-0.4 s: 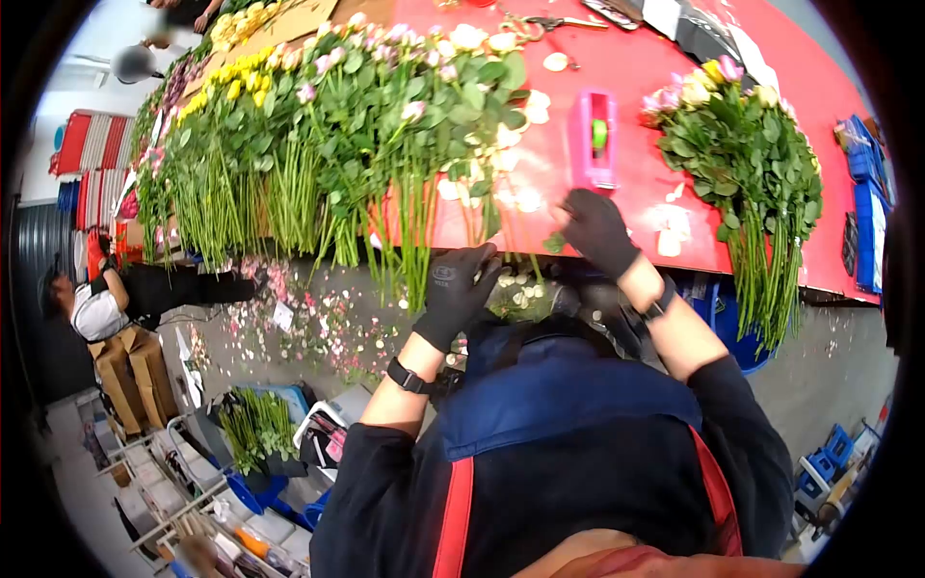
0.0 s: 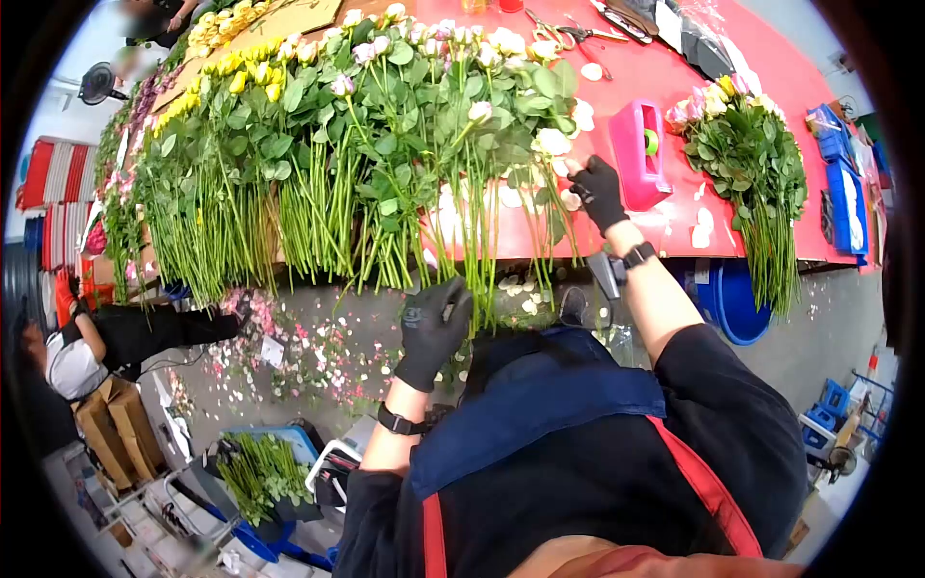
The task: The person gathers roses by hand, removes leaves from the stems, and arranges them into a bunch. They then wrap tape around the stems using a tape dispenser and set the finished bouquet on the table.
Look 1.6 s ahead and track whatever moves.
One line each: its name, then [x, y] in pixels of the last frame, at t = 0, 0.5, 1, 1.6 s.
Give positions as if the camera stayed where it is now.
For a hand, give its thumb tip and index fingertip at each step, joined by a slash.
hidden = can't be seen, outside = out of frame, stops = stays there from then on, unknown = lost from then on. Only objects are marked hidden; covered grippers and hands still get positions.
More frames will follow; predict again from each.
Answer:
pale pink rose with leafy stem: [442, 199] [419, 171] [372, 172] [304, 133]
lilac-pink long-stemmed rose: [382, 173] [381, 174] [344, 172] [264, 162]
left hand: [468, 296]/[461, 281] [419, 199]/[404, 186] [380, 188]/[382, 190] [314, 175]/[314, 180]
right hand: [566, 165]/[580, 179] [521, 218]/[528, 220] [389, 202]/[396, 191] [354, 238]/[348, 200]

